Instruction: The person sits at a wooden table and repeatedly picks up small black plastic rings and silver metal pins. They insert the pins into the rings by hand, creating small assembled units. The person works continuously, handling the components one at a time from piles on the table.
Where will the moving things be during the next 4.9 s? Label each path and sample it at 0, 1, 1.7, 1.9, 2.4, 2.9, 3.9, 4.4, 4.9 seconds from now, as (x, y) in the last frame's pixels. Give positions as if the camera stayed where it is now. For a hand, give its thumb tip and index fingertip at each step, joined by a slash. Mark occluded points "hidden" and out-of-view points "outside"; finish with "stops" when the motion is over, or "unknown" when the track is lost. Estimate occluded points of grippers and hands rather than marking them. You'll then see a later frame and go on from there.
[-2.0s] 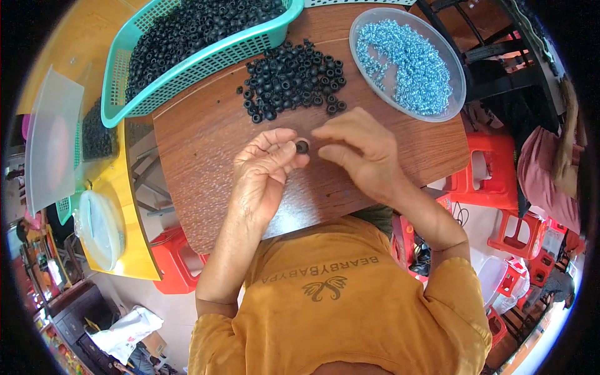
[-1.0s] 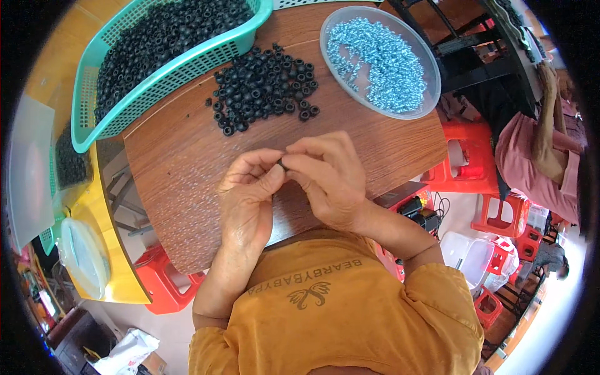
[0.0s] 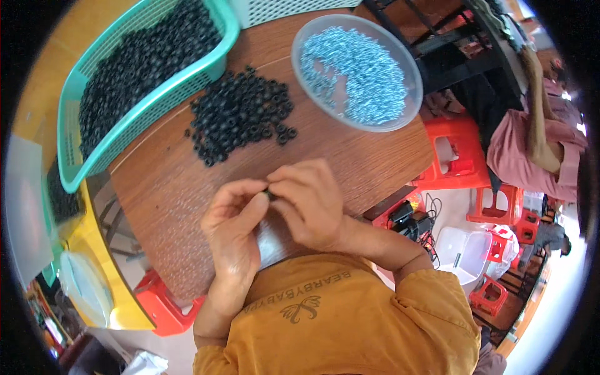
black plastic ring: (269, 194) (250, 196) (276, 183) (267, 186) (253, 194) (254, 194) (246, 203) (246, 196) (243, 194)
small silver metal spring: hidden hidden (289, 160) (268, 183) (262, 187) (255, 194) hidden hidden hidden
left hand: (266, 198)/(257, 181) (254, 207)/(243, 189) (270, 190)/(265, 175) (266, 192)/(258, 180) (257, 201)/(242, 180) (254, 201)/(239, 181) (244, 208)/(239, 197) (242, 200)/(239, 189) (239, 197)/(237, 187)
right hand: (280, 201)/(278, 184) (343, 86)/(340, 75) (301, 159)/(297, 153) (278, 187)/(277, 179) (272, 192)/(268, 183) (268, 197)/(263, 189) (303, 138)/(297, 125) (280, 147)/(264, 136) (267, 147)/(261, 139)

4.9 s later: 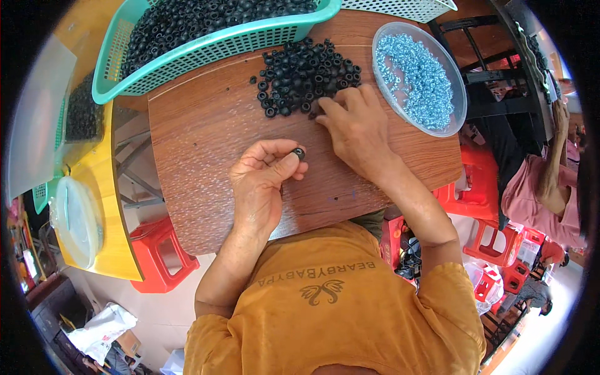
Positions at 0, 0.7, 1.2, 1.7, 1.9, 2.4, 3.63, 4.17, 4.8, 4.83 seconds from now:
black plastic ring: (298, 153) (295, 154) (293, 142) (294, 143) (298, 147) (305, 155) (307, 156) (307, 153) (308, 161) (310, 162)
small black plastic plug: (312, 115) (309, 118) (303, 150) (306, 150) (314, 144) (309, 154) hidden hidden hidden hidden
left hand: (293, 155)/(292, 145) (288, 156)/(287, 146) (293, 145)/(285, 136) (291, 148)/(283, 136) (295, 154)/(286, 139) (302, 162)/(296, 147) (300, 161)/(296, 149) (301, 156)/(290, 140) (305, 163)/(296, 148) (306, 164)/(297, 150)
right hand: (329, 117)/(326, 107) (321, 126)/(321, 122) (315, 154)/(314, 150) (314, 156)/(316, 145) (321, 152)/(320, 139) (319, 162)/(318, 150) (317, 160)/(318, 153) (315, 164)/(320, 142) (315, 170)/(319, 155) (315, 171)/(320, 156)

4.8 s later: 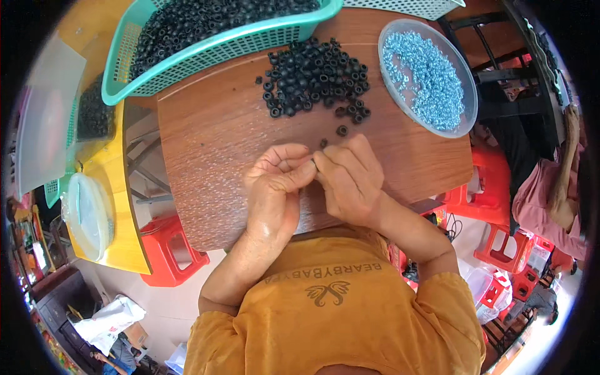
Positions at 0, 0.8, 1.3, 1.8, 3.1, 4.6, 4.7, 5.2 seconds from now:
black plastic ring: hidden hidden (311, 139) (327, 147) (330, 157) stops
small silver metal spring: hidden hidden hidden hidden hidden (387, 107) (373, 109) (383, 109)
left hand: (310, 164)/(301, 149) (279, 126)/(278, 115) (308, 144)/(306, 129) (317, 150)/(314, 133) (327, 159)/(320, 146) (332, 161)/(326, 148) stops
right hand: (319, 171)/(323, 156) outside (338, 139)/(340, 129) (343, 161)/(342, 148) (423, 92)/(421, 85) (399, 101)/(406, 105) (388, 105)/(397, 110) (393, 123)/(393, 114)

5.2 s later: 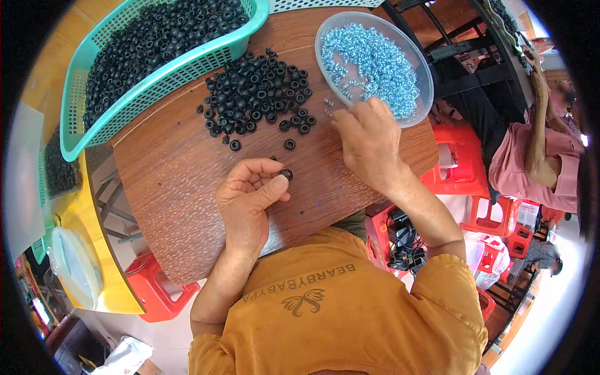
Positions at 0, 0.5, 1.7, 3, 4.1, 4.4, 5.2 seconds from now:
black plastic ring: (286, 175) (286, 175) (250, 191) (265, 184) (276, 188) (282, 188) hidden
small black plastic plug: (273, 157) (273, 157) (272, 163) (266, 184) hidden hidden hidden
left hand: (283, 178)/(275, 165) (283, 179)/(275, 165) (246, 194)/(240, 182) (264, 189)/(260, 172) (272, 189)/(269, 184) (278, 190)/(275, 186) (247, 152)/(242, 145)
right hand: (342, 125)/(340, 117) (334, 133)/(335, 132) (283, 169)/(281, 161) (279, 184)/(278, 177) (283, 194)/(281, 181) (285, 194)/(286, 180) outside

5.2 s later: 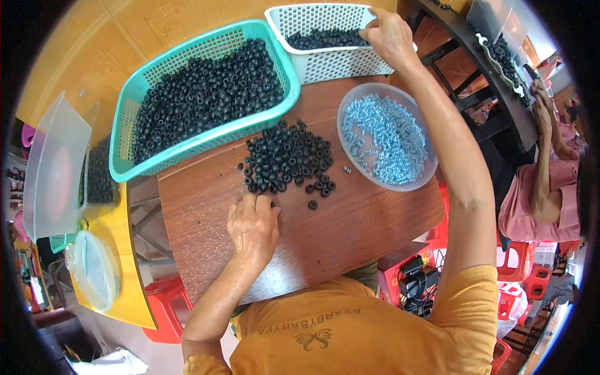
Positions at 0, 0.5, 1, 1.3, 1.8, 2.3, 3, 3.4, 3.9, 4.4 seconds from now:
black plastic ring: (273, 203) (279, 224) (282, 231) (285, 231) (284, 230) (280, 230) (260, 226) (261, 231) hidden hidden
small silver metal spring: (347, 170) (347, 170) (347, 170) (347, 170) (343, 175) (338, 180) (289, 227) (287, 224) (286, 198) (290, 189)
left hand: (273, 208)/(270, 203) (274, 224)/(278, 217) (282, 236)/(281, 221) (282, 234)/(284, 221) (282, 232)/(283, 221) (276, 230)/(279, 220) (286, 227)/(280, 210) (285, 223)/(279, 214) (280, 191)/(278, 190) (281, 190)/(280, 184)
right hand: (366, 22)/(369, 11) (301, 222)/(297, 210) (297, 237)/(291, 228) (299, 241)/(292, 230) (346, 186)/(347, 180) (350, 186)/(349, 186) (297, 225)/(297, 229) (293, 223)/(293, 227) (290, 205)/(291, 199) (300, 191)/(299, 192)

